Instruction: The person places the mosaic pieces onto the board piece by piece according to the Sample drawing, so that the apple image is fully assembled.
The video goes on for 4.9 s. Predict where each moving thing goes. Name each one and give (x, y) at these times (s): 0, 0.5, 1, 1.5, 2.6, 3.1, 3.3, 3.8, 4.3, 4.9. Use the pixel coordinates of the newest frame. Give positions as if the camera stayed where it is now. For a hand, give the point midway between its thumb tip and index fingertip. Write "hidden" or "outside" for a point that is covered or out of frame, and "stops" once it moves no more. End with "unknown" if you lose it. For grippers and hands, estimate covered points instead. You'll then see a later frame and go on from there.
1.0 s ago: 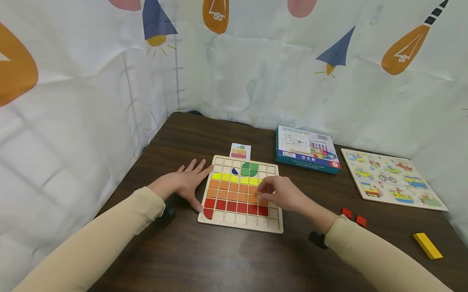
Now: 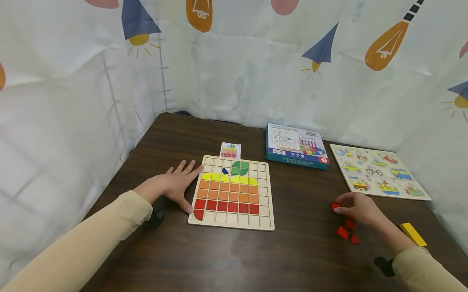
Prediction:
red square tile: (336, 206) (332, 207) (279, 193) (224, 204) (209, 216) stops
right hand: (331, 208) (328, 209) (273, 196) (218, 207) (203, 217) (236, 201) (260, 195) (317, 201) (347, 213) (347, 216)

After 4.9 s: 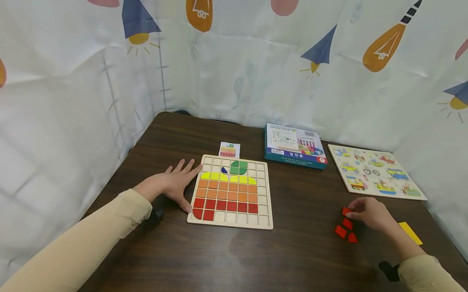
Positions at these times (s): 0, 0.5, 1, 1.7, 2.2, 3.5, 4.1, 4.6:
red square tile: (347, 212) (320, 201) (254, 203) (220, 215) stops
red square tile: (348, 224) (348, 224) (348, 224) (348, 224) (348, 224) (348, 224) (348, 222) (330, 209)
right hand: (344, 215) (318, 203) (250, 204) (214, 217) (213, 217) (336, 215) (343, 225) (325, 212)

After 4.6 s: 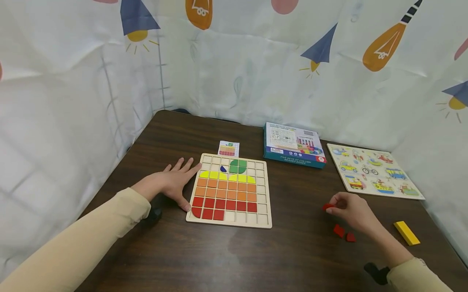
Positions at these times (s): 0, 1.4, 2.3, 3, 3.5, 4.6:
red square tile: (328, 208) (231, 215) stops
red square tile: (339, 231) (339, 231) (339, 231) (339, 231) (339, 229) (297, 208)
right hand: (324, 211) (224, 216) (272, 207) (330, 222) (335, 231) (293, 210)

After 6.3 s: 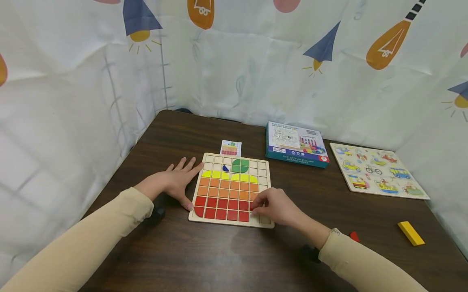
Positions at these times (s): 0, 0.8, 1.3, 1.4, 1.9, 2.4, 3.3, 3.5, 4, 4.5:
red quarter-circle tile: (354, 237) (354, 237) (354, 238) (354, 237) (351, 235) (352, 235) (276, 217) (263, 217) (253, 216) (253, 216)
right hand: (245, 213) (334, 225) (347, 241) (347, 241) (346, 239) (345, 239) (270, 217) (259, 217) (249, 218) (250, 219)

